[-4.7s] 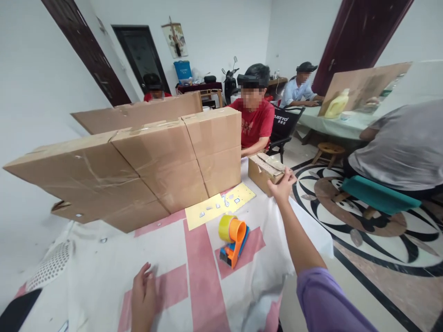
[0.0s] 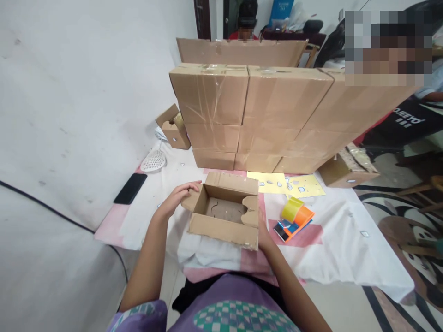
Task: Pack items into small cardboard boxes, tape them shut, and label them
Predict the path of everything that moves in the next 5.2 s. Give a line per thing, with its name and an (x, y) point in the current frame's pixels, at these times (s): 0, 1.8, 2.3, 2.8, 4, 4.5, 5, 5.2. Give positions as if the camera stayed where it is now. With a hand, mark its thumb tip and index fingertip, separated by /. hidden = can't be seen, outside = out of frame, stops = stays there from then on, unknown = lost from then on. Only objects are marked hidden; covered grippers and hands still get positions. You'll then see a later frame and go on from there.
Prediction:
green toothpaste tube: (161, 135) (159, 131) (153, 129) (180, 153) (228, 205) (229, 208) (224, 203) (224, 203)
left hand: (190, 195)/(196, 193) (168, 136)/(164, 134) (156, 131)/(151, 128) (166, 153)/(158, 156) (217, 206)/(225, 203) (222, 208)/(232, 204) (183, 205)/(193, 184) (207, 231)/(209, 200)

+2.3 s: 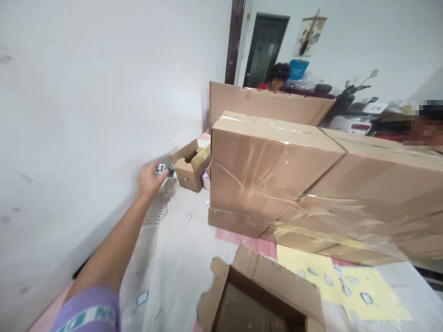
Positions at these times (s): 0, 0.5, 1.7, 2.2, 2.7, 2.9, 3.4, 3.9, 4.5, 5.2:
small cardboard box with taped flaps: hidden hidden (233, 322) (232, 319) (242, 327) outside outside (242, 328) stops
green toothpaste tube: (163, 171) (212, 306) outside outside outside outside hidden hidden hidden hidden
left hand: (166, 171)/(161, 166) (177, 281)/(160, 265) outside/(250, 321) outside/(261, 327) outside/(207, 305) outside outside/(209, 291) outside unknown

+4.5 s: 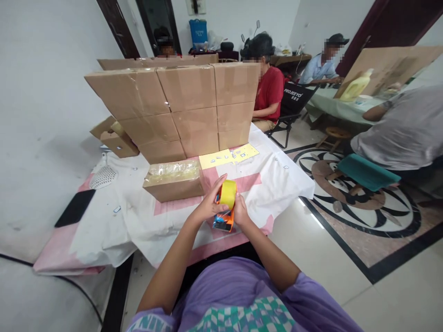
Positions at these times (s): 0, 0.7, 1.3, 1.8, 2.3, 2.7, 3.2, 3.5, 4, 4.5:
orange and blue tape dispenser: (225, 205) (232, 194) (252, 190) (259, 200) (280, 220) (269, 181) (249, 172) (249, 168) stops
strip of clear tape: hidden hidden (238, 229) (243, 229) (208, 230) (195, 235) (175, 204) (177, 196) (179, 194) (163, 169)
left hand: (228, 207)/(227, 176) (231, 210)/(231, 213) (240, 224)/(239, 230) (244, 229)/(243, 238) (211, 228)/(214, 231) (195, 225)/(196, 221) (178, 208)/(182, 207) (178, 199)/(182, 198) (180, 199)/(177, 195) (166, 186)/(160, 176)
right hand: (237, 191)/(225, 195) (244, 189)/(237, 198) (277, 177)/(262, 181) (288, 188)/(273, 190) (317, 210)/(299, 212) (287, 164)/(272, 167) (253, 161)/(259, 161) (224, 173)/(224, 170) (188, 181)/(189, 185) (166, 158)/(170, 161)

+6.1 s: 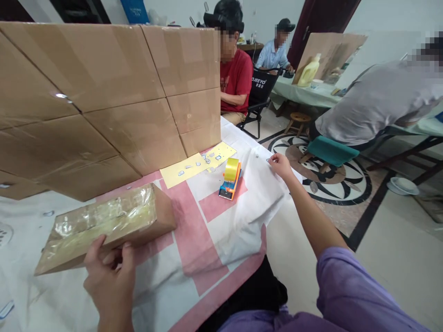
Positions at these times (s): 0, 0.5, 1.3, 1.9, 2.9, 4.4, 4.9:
small cardboard box with taped flaps: (107, 229) (112, 224) (110, 222) (108, 223) (105, 238) (234, 121) (234, 121)
small cardboard box with notched flaps: (17, 186) (17, 186) (17, 186) (17, 186) (17, 186) (17, 186) outside
small blue-edged label sticker: (269, 161) (170, 205) (162, 203) (162, 203) hidden (214, 102) (214, 102)
left hand: (129, 243)/(94, 236) (127, 245)/(96, 238) (131, 241)/(101, 232) (134, 241)/(100, 232) (108, 276)/(84, 267) (88, 246)/(97, 241) unknown
right hand: (268, 161)/(270, 162) (169, 205)/(171, 205) (167, 210)/(160, 196) (168, 214)/(155, 209) (157, 259)/(150, 196) (206, 159)/(206, 163) unknown

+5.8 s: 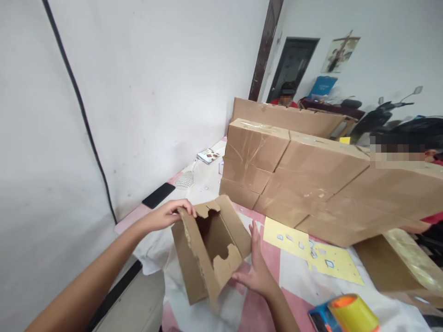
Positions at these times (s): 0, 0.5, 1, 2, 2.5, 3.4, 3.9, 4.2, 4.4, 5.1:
small cardboard box with notched flaps: (210, 249) (232, 238) (231, 257) (234, 267) (234, 267) (234, 267) (221, 232) (219, 231) (213, 230) (217, 236)
white snack pouch: (208, 156) (208, 156) (208, 156) (208, 156) (210, 165) (215, 202) (241, 245) (242, 249) (236, 247) (243, 272)
left hand: (186, 213)/(187, 212) (223, 200)/(223, 202) (230, 202)/(237, 207) (207, 161)/(207, 162) unknown
right hand: (232, 268)/(255, 227) (248, 276)/(251, 259) (200, 328)/(201, 276) unknown

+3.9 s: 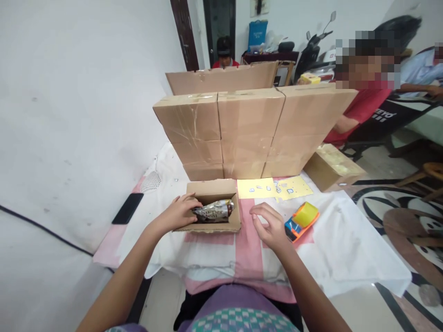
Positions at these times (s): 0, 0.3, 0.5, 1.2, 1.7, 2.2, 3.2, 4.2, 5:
small cardboard box with notched flaps: (211, 209) (208, 210) (202, 212) (205, 214) (209, 215) (211, 222) (214, 222) (223, 227) (223, 227)
orange and blue tape dispenser: (302, 221) (302, 221) (302, 221) (302, 221) (302, 221) (302, 221) (296, 223) (325, 240) hidden
white snack pouch: (213, 211) (213, 214) (211, 215) (217, 230) (223, 228) hidden hidden hidden hidden
left hand: (196, 220)/(203, 209) (205, 223)/(205, 214) (205, 223)/(202, 217) (192, 214)/(202, 213) (182, 219)/(189, 213) unknown
right hand: (255, 216)/(249, 217) (232, 214)/(225, 207) (225, 219)/(224, 208) (233, 232)/(219, 215) (244, 226)/(248, 192) (247, 221)/(242, 217) (302, 221)/(297, 219) (366, 246)/(332, 245) unknown

